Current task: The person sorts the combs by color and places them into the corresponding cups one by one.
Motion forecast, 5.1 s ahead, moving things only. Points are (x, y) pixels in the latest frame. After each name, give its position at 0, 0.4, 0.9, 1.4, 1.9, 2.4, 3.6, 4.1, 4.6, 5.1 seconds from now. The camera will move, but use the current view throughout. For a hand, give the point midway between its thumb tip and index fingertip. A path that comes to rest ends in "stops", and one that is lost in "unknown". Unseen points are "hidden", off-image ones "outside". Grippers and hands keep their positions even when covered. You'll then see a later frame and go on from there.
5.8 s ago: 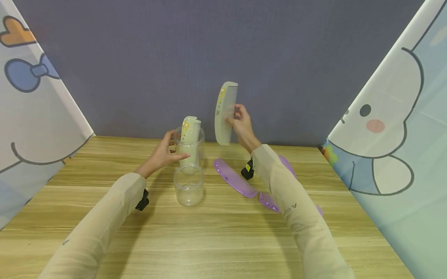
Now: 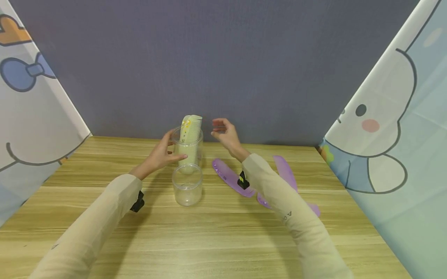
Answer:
purple comb: (232, 179) (232, 179) (232, 179) (232, 179) (232, 179) (232, 179) (233, 179) (233, 179) (233, 176) (231, 166)
left hand: (175, 142) (168, 146) (166, 156) (169, 167) (175, 176) (180, 181) stops
right hand: (211, 126) (218, 133) (222, 147) (223, 164) (223, 170) (222, 172) (226, 166) (227, 164) (228, 159) (228, 150)

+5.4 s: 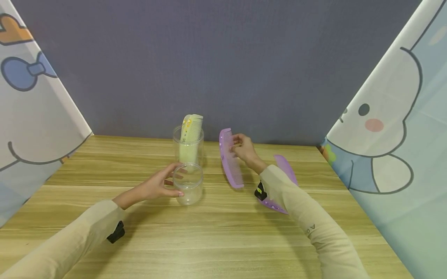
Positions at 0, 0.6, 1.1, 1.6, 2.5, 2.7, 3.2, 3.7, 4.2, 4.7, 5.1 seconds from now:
purple comb: (230, 160) (227, 147) (221, 137) (209, 132) (193, 153) (192, 159) (192, 165) (194, 167) (193, 169) (190, 172) (191, 172)
right hand: (230, 145) (230, 132) (228, 123) (217, 119) (197, 142) (197, 147) (196, 153) (198, 154) (198, 154) stops

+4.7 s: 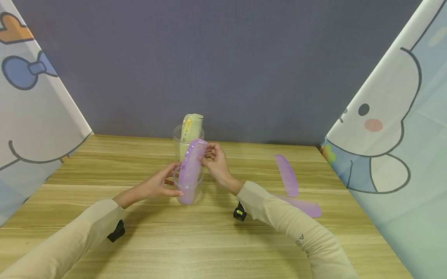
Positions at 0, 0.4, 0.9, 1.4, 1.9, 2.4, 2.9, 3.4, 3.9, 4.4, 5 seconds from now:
right hand: (200, 153) (202, 152) (216, 155) (237, 163) (254, 169) (268, 182) (276, 193) (279, 201) stops

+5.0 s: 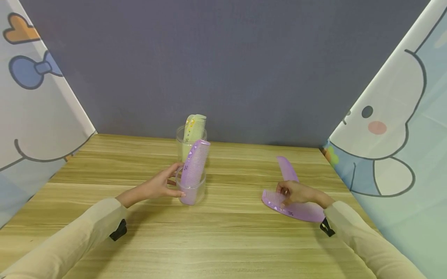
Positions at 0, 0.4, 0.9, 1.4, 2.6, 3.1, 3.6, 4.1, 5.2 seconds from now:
purple comb: (293, 208) (294, 208) (296, 204) (293, 196) (255, 171) (240, 158) (231, 144) (222, 133) (199, 155)
right hand: (283, 204) (285, 204) (287, 199) (281, 185) (252, 157) (240, 145) (233, 132) (227, 122) (206, 144)

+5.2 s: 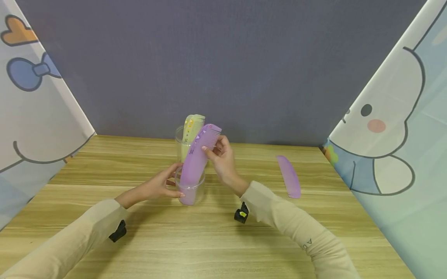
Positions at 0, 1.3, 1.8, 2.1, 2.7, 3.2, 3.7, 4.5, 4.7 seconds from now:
purple comb: (197, 155) (194, 169) stops
right hand: (204, 144) (199, 159) (204, 156) (204, 157) (205, 156) (209, 156) (218, 158) (248, 157) (253, 156)

